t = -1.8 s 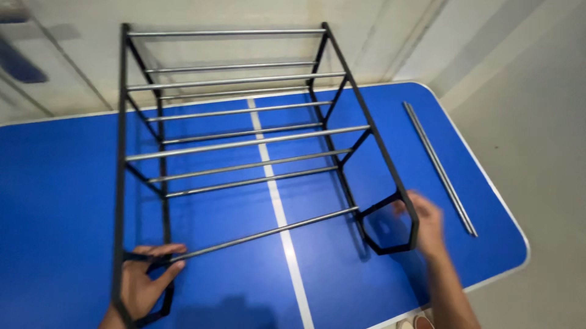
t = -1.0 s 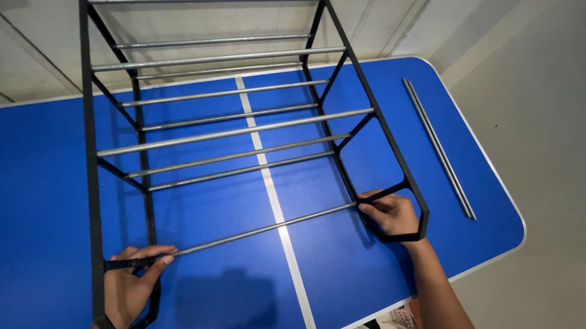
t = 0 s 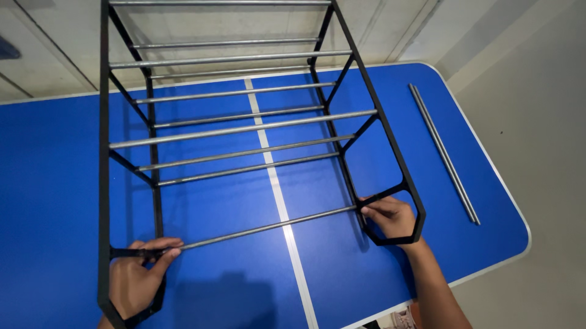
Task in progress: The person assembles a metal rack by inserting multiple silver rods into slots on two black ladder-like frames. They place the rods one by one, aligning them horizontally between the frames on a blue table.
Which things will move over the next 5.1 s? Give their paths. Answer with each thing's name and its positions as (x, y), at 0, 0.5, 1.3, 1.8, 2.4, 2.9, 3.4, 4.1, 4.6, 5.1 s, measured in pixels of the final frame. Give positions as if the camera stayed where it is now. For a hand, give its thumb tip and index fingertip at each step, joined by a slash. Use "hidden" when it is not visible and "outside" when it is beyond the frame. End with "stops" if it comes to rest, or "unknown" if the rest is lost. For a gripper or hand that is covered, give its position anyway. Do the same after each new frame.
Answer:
black-framed metal rack: (249, 144) (250, 133) (250, 133) (250, 133) (250, 133) (250, 133) (250, 133) (268, 127) stops
silver metal rod: (442, 154) (442, 154) (439, 155) (420, 155) (381, 162) (245, 222) (255, 200) (275, 188) (276, 190) (276, 198)
left hand: (177, 251)/(176, 241) (138, 267)/(128, 243) (293, 221)/(296, 215) (357, 189)/(358, 186) (278, 183)/(272, 152) (142, 254)/(170, 243) (177, 255)/(183, 225) (163, 235)/(161, 215) (163, 232)/(164, 220) (169, 231)/(168, 221)
right hand: (365, 209)/(364, 205) (378, 202)/(379, 191) (430, 176)/(442, 165) (425, 170)/(428, 166) (436, 179)/(442, 170) (300, 208)/(292, 199) (272, 198)/(256, 187) (279, 194)/(265, 188) (280, 196)/(266, 191) (271, 206)/(256, 197)

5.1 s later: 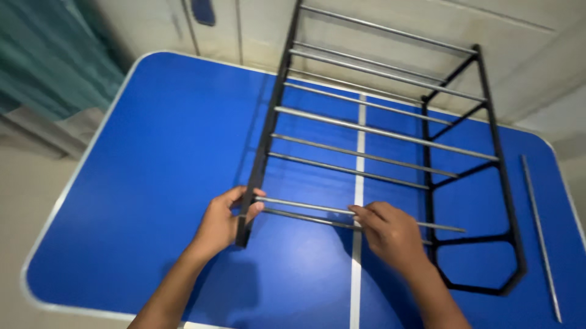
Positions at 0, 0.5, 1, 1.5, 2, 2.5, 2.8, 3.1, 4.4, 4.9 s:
black-framed metal rack: (375, 144) (366, 149) (365, 156) (367, 154) (372, 155) (370, 154) (373, 153) (374, 148) stops
silver metal rod: (359, 214) (351, 217) (346, 228) (354, 231) (356, 234) (351, 233) (355, 230) (353, 221) stops
silver metal rod: (541, 238) (541, 238) (541, 238) (541, 238) (541, 238) (541, 238) (541, 238) (541, 238) (354, 224) (325, 211)
left hand: (261, 205)/(261, 196) (258, 212)/(259, 207) (248, 219)/(250, 212) (241, 219)/(244, 213) (244, 218)/(246, 212) (243, 216)/(245, 210) (245, 212)/(247, 204) (168, 207)/(161, 186) (359, 236)/(367, 217) (295, 247)/(303, 232)
right hand: (358, 219)/(350, 206) (507, 261)/(504, 257) (472, 267)/(480, 255) (473, 254)/(469, 247) (476, 255)/(468, 248) (465, 256)/(463, 252) (462, 253)/(462, 245) (526, 253)/(541, 243) (445, 263)/(455, 250) (368, 217)/(359, 206)

